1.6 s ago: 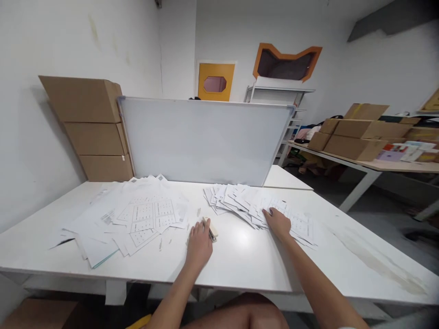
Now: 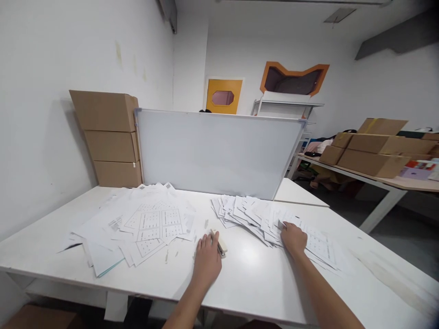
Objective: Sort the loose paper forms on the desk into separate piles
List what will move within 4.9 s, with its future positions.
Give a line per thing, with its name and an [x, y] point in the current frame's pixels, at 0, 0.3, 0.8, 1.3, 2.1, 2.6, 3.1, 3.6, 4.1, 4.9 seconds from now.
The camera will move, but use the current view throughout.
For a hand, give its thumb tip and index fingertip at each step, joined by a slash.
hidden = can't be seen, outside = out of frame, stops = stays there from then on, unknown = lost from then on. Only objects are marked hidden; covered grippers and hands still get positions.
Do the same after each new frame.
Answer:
printed paper form: [310, 242] [311, 238] [314, 243] [310, 239] [314, 241] [282, 279] [273, 303] [287, 323] outside outside
left hand: [214, 252]/[218, 233] [214, 252]/[218, 233] [214, 252]/[217, 232] [214, 249]/[217, 231] [212, 248]/[217, 230] [211, 245]/[211, 223] [236, 275]/[240, 264] [225, 248]/[231, 239] [222, 328]/[207, 296] outside
right hand: [287, 227]/[283, 222] [290, 231]/[285, 226] [277, 226]/[287, 231] [286, 229]/[284, 226] [288, 230]/[283, 229] [275, 311]/[263, 284] [300, 320]/[314, 305] [277, 322]/[265, 306] outside outside

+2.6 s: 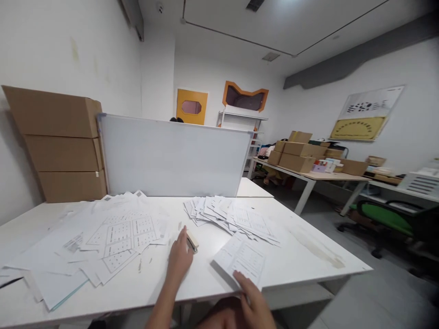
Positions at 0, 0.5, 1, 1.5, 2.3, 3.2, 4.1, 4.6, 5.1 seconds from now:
printed paper form: [241, 260] [228, 278] [234, 287] [223, 313] outside [200, 293] [210, 275] [218, 280] [244, 222]
left hand: [185, 248]/[185, 227] [208, 270]/[211, 260] [198, 247]/[203, 238] [197, 320]/[183, 297] outside [165, 286]/[153, 262] [172, 263]/[187, 248] [173, 264]/[186, 244] [174, 261]/[178, 251]
right hand: [240, 292]/[230, 273] [255, 291]/[265, 277] [239, 298]/[232, 289] outside/[233, 306] outside [229, 296]/[226, 286] [235, 281]/[233, 277] [246, 289]/[244, 284] [263, 232]/[265, 230]

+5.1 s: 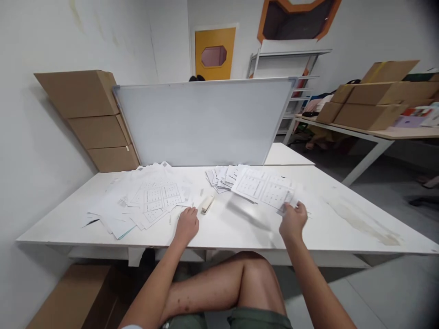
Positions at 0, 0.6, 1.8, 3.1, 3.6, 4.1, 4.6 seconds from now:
printed paper form: [264, 190] [142, 188] [150, 197] [152, 192] stops
printed paper form: [279, 190] [279, 190] [279, 190] [279, 190] [279, 190] [279, 190] [289, 190]
left hand: [195, 218]/[199, 211] [200, 221]/[201, 213] [202, 226]/[203, 215] [204, 223]/[198, 208] [203, 222]/[198, 209] [198, 213]/[199, 203] [199, 213]/[197, 204]
right hand: [286, 201]/[290, 198] [165, 188]/[165, 183] [169, 208]/[165, 210] [172, 195]/[171, 211] [172, 194]/[171, 211] [208, 189]/[202, 200] [272, 191]/[277, 191]

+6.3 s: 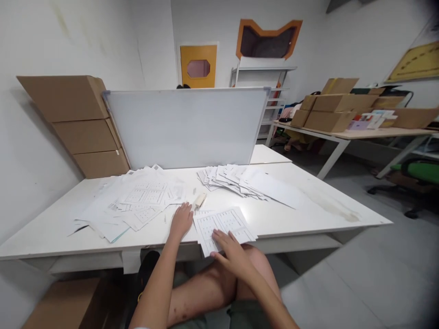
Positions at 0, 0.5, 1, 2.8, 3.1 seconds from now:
printed paper form: [223, 228] [225, 229] [226, 232] [223, 238] [217, 235]
left hand: [191, 212]/[192, 206] [199, 221]/[200, 215] [200, 222]/[201, 213] [198, 216]/[197, 217] [195, 208]/[194, 213]
right hand: [213, 252]/[209, 235] [262, 248]/[260, 241] [253, 240]/[252, 248] [247, 249]/[247, 252] unknown

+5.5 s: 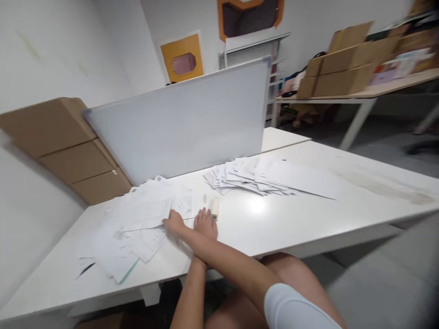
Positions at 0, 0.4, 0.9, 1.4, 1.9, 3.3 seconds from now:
blank-backed paper form: [296, 177] [296, 177] [307, 177] [301, 173] [262, 235] [248, 246]
left hand: [213, 221]/[211, 210] [213, 219]/[210, 209] [212, 218]/[209, 209] [212, 218]/[209, 209] [215, 221]/[211, 212] [214, 227]/[221, 218]
right hand: [170, 216]/[172, 210] [238, 173]/[238, 164] [285, 177]/[284, 178] [316, 180]/[306, 178] [296, 233]/[287, 229] unknown

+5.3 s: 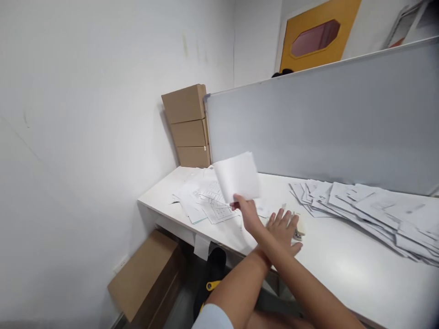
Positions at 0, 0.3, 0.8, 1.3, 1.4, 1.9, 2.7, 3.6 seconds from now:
blank-backed paper form: [237, 177] [218, 199] [215, 190] stops
right hand: [233, 204]/[230, 204] [229, 200]/[231, 198] [319, 202]/[327, 186] outside outside outside outside unknown

